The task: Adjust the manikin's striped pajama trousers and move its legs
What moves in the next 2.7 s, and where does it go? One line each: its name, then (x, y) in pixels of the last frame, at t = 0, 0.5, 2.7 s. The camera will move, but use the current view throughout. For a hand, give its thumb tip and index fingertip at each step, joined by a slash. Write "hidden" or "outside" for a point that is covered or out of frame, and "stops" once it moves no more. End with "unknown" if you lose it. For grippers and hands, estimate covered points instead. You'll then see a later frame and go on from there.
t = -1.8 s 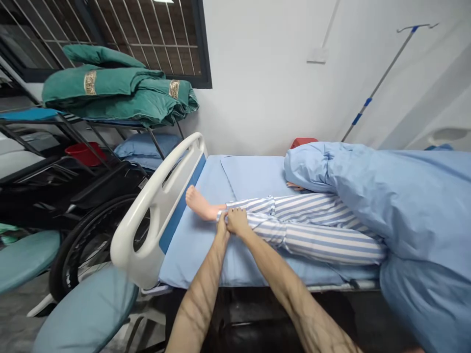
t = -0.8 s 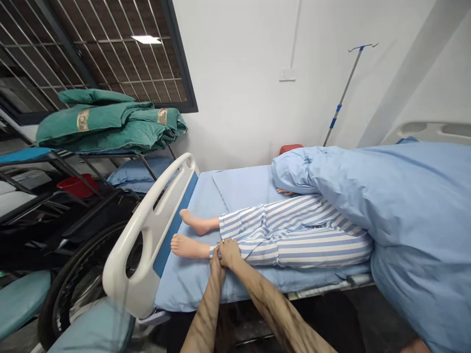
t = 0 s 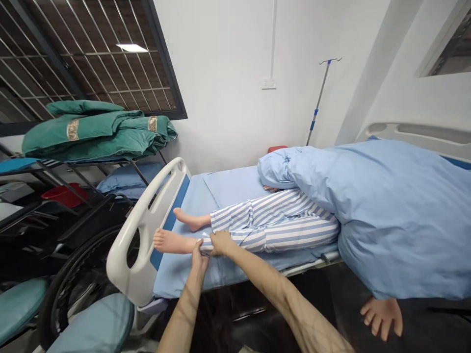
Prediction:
manikin's right leg in striped pajamas: (249, 212) (249, 212) (253, 182)
left hand: (204, 237)/(203, 237) (206, 259)/(201, 261) (225, 205)/(221, 201)
right hand: (210, 255)/(212, 238) (214, 266)/(213, 250) (260, 196)/(259, 194)

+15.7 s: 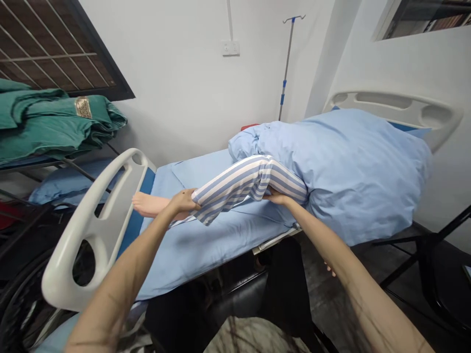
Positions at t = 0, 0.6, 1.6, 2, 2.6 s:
manikin's left leg in striped pajamas: (239, 182) (221, 211) (226, 229) (222, 231) (226, 234)
left hand: (199, 207)/(201, 198) (165, 218)/(171, 208) (183, 253)/(190, 239) (186, 251)/(191, 245) (185, 251)/(189, 247)

